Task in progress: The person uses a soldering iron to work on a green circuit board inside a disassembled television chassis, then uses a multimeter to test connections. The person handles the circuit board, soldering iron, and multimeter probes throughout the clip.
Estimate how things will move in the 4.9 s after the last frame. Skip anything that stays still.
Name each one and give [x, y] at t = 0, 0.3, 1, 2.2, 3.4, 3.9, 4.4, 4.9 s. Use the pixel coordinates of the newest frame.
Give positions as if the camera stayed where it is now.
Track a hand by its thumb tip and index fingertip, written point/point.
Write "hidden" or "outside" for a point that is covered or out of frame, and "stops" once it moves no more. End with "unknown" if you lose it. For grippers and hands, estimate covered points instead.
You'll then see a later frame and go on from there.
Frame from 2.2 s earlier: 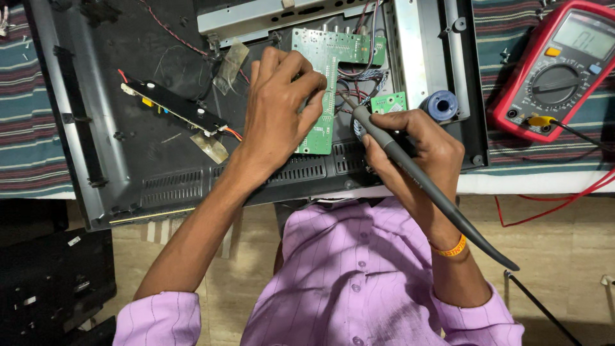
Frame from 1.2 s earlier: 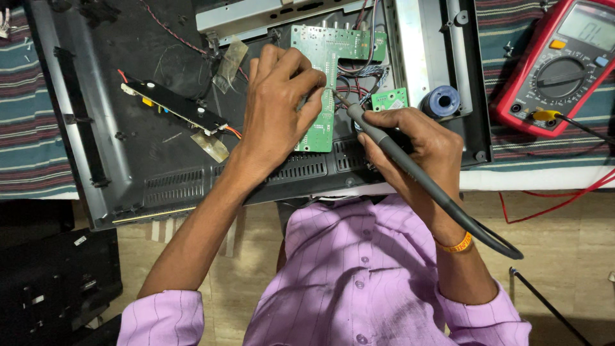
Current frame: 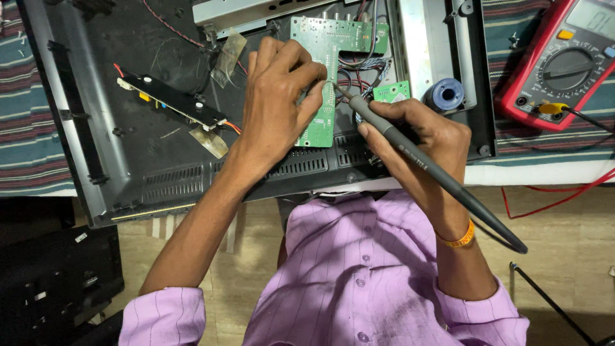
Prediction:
grey soldering iron: [411, 151] [409, 154] [410, 152] [422, 154] [424, 153] [424, 154] [431, 149] [440, 143]
left hand: [323, 86]/[322, 76] [323, 87]/[322, 76] [324, 86]/[323, 76] [323, 88]/[321, 78] [324, 89]/[323, 79] [322, 88]/[320, 80] [321, 79]/[319, 67] [323, 84]/[338, 70]
right hand: [367, 124]/[377, 104] [371, 127]/[368, 108] [371, 129]/[368, 110] [380, 124]/[384, 110] [383, 123]/[388, 107] [384, 122]/[389, 104] [390, 118]/[397, 102] [399, 114]/[410, 103]

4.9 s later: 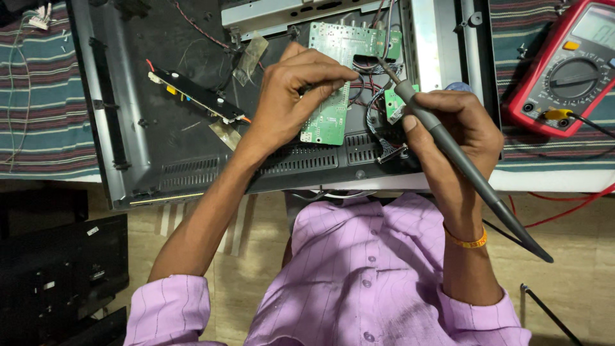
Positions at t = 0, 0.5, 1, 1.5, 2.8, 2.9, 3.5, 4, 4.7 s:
grey soldering iron: [449, 146] [454, 144] [455, 146] [437, 179] [421, 196] [417, 200] [393, 205] [389, 201] [400, 192]
large green L-shaped circuit board: [336, 72] [334, 71] [336, 71] [336, 74] [326, 78] stops
left hand: [337, 87]/[352, 74] [326, 104]/[338, 90] [327, 89]/[333, 79] [333, 108]/[338, 95] [318, 124]/[329, 107] [313, 130]/[328, 109] [318, 127]/[329, 110] [322, 123]/[331, 109] [323, 117]/[332, 107]
right hand: [409, 118]/[421, 107] [416, 116]/[429, 108] [419, 118]/[433, 109] [407, 147]/[423, 134] [390, 165]/[401, 147] [386, 170]/[396, 150] [367, 176]/[377, 162] [365, 171]/[375, 157] [369, 170]/[379, 148]

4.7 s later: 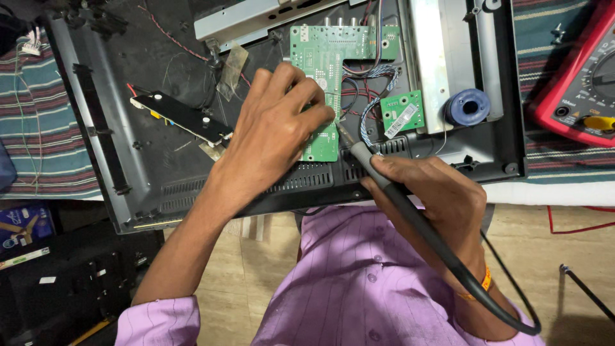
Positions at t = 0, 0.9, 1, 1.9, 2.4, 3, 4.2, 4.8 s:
grey soldering iron: [406, 209] [433, 180] [435, 181] [436, 184] [448, 178] [466, 183] [473, 178] [477, 179]
left hand: [318, 124]/[328, 113] [317, 122]/[329, 111] [316, 121]/[329, 110] [315, 119]/[328, 110] [316, 120]/[327, 111] [310, 117]/[326, 109] [322, 118]/[332, 103] [321, 112]/[322, 102]
right hand: [372, 184]/[380, 160] [380, 156]/[395, 136] [381, 159]/[395, 137] [384, 165]/[387, 135] [397, 156]/[404, 132] [420, 149]/[436, 132] [430, 143]/[447, 132] [436, 143]/[455, 128]

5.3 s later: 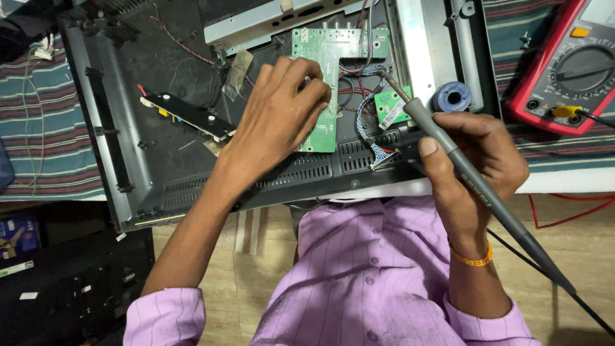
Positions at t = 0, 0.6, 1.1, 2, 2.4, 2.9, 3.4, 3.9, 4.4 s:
grey soldering iron: [467, 170] [477, 164] [486, 162] [484, 163] [483, 162] [484, 162] [508, 167] [598, 187] [613, 187]
left hand: [326, 104]/[324, 94] outside outside outside outside outside [393, 253]/[393, 231] outside outside
right hand: [430, 137]/[448, 122] [449, 135]/[468, 124] [458, 132]/[476, 123] [458, 132]/[478, 126] [458, 133]/[477, 124] [459, 131]/[478, 123] [494, 144]/[514, 126] [604, 173]/outside [613, 168]/outside

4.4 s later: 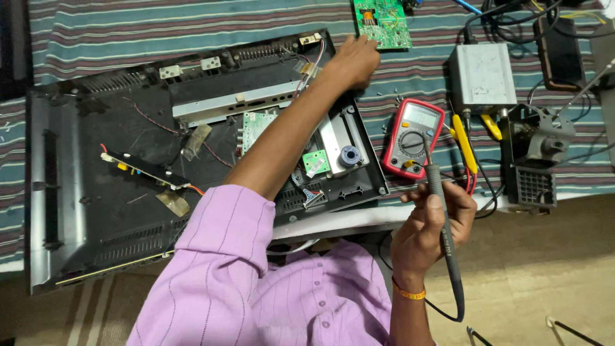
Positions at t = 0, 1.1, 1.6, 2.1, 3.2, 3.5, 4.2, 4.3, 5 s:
grey soldering iron: [441, 211] [437, 199] [416, 190] [335, 227] [346, 213] [342, 229] [317, 235] [315, 234] [312, 230]
blue solder wire spool: [350, 156] [350, 156] [351, 147] [277, 222] [232, 210] [229, 199] [247, 200] stops
left hand: [374, 79]/[380, 68] [344, 156]/[368, 128] [348, 163]/[360, 140] [295, 237]/[286, 212] [243, 197]/[239, 191] [240, 190]/[235, 185] [252, 199]/[246, 179] stops
right hand: [436, 199]/[447, 186] [442, 192]/[444, 181] [406, 184]/[419, 172] [309, 233]/[319, 214] [324, 199]/[329, 194] [321, 210]/[321, 200] [299, 220]/[306, 203] [297, 218]/[302, 204] [295, 216]/[299, 200]

